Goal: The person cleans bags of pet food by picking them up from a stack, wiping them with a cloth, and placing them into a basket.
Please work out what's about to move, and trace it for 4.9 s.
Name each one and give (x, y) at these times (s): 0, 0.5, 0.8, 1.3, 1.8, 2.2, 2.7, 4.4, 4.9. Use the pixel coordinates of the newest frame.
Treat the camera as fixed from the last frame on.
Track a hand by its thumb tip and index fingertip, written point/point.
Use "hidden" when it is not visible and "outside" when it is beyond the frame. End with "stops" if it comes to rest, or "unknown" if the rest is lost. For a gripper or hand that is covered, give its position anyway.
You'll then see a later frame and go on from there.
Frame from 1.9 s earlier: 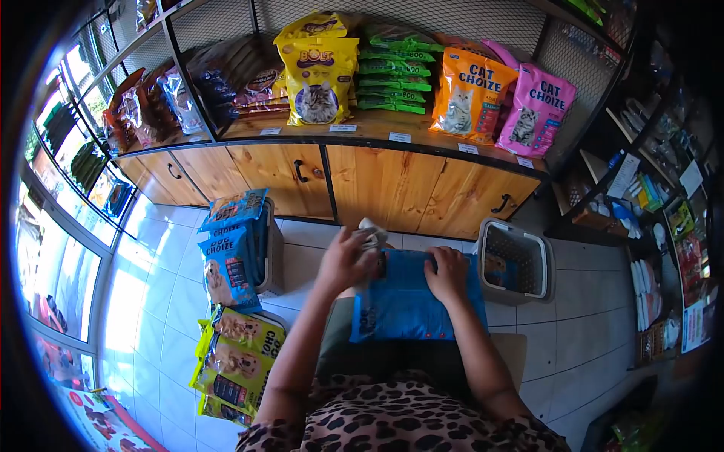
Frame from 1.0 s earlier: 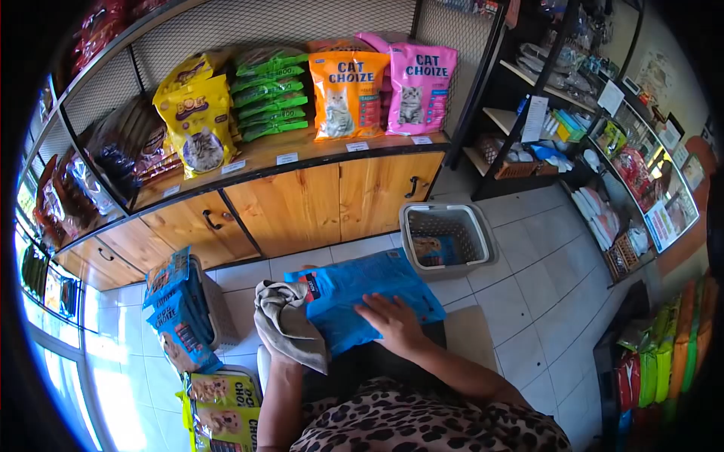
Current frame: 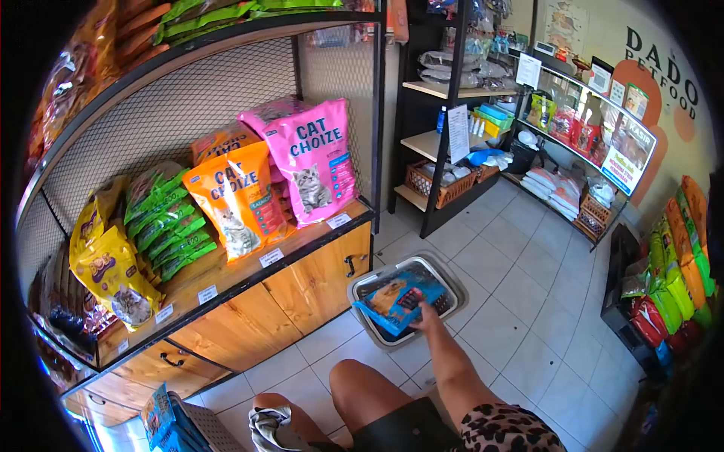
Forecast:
blue Dog Choize food bag: (396, 301) (404, 314) stops
grey wiping cloth: (273, 431) (285, 434) (323, 443) (348, 418) (345, 419) (333, 411) (332, 399) hidden hidden
left hand: (274, 409)/(273, 413) (315, 429)/(307, 426) (343, 436)/(321, 420) (364, 439)/(354, 425) (310, 445)/(301, 430) outside outside unknown
right hand: (422, 297)/(418, 298) (345, 371)/(336, 360) (313, 423)/(302, 431) (342, 382)/(330, 395) (351, 391)/(334, 399) (334, 385)/(324, 384) (332, 374)/(329, 372) unknown

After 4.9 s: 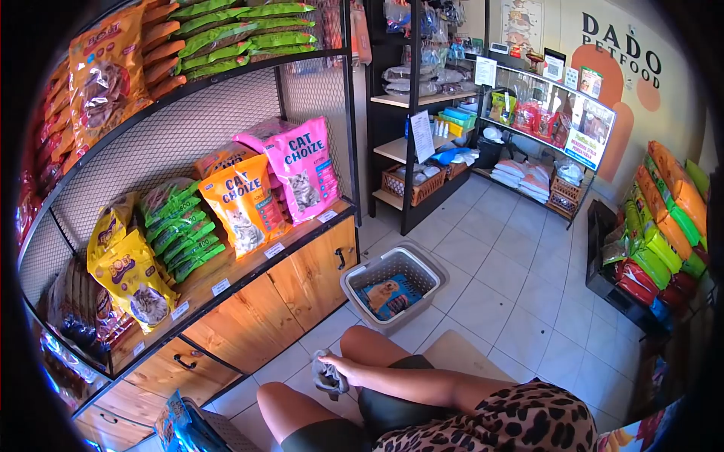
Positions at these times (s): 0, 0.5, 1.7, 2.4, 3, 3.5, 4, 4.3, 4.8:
blue Dog Choize food bag: (209, 451) (208, 422) (340, 392) (344, 388) (339, 391) stops
grey wiping cloth: hidden (327, 373) (331, 379) (361, 314) (351, 320) (382, 387) (329, 343) (390, 392) (338, 343)

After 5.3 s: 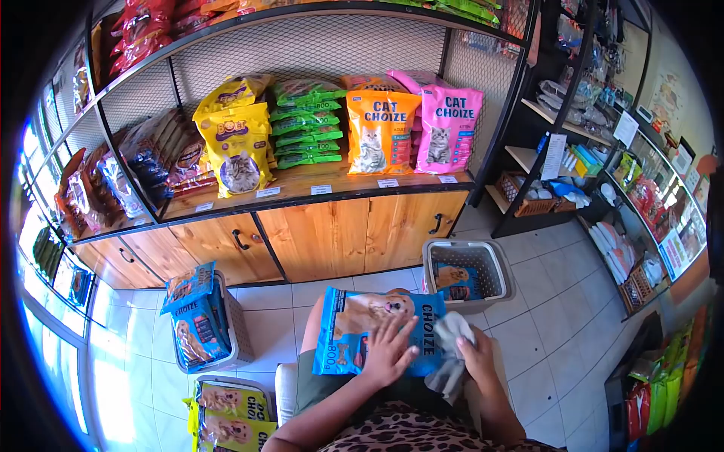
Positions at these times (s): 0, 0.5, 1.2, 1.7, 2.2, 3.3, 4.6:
grey wiping cloth: (452, 350) (394, 309) (354, 306) (339, 303) (361, 298) (314, 307) (341, 350)
left hand: (416, 347)/(411, 319) (399, 327)/(396, 308) (352, 311)/(357, 298) (342, 305)/(344, 295) (351, 296)/(345, 276) (321, 323)/(309, 322) (340, 369)/(334, 361)
right hand: (452, 345)/(450, 334) (412, 301)/(408, 293) (395, 309)/(397, 296) (393, 308)/(394, 297) (391, 308)/(394, 298) (387, 315)/(387, 302) (359, 304)/(365, 287)

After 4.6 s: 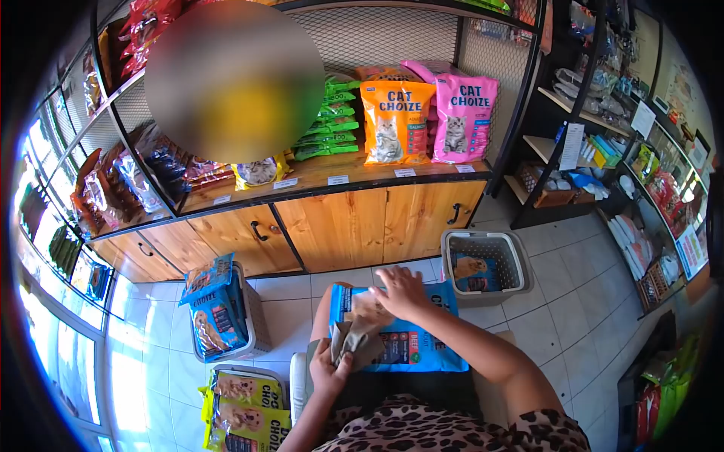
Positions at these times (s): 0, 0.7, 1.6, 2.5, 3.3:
grey wiping cloth: (355, 339) (356, 347) (445, 270) (360, 381) (326, 323)
left hand: (353, 358)/(348, 350) (356, 365)/(348, 351) (348, 325)/(333, 299) (332, 320)/(328, 298) (295, 329)/(292, 307)
right hand: (375, 293)/(380, 277) (365, 330)/(351, 308) (437, 276)/(434, 265) (378, 382)/(373, 375) (337, 331)/(333, 328)

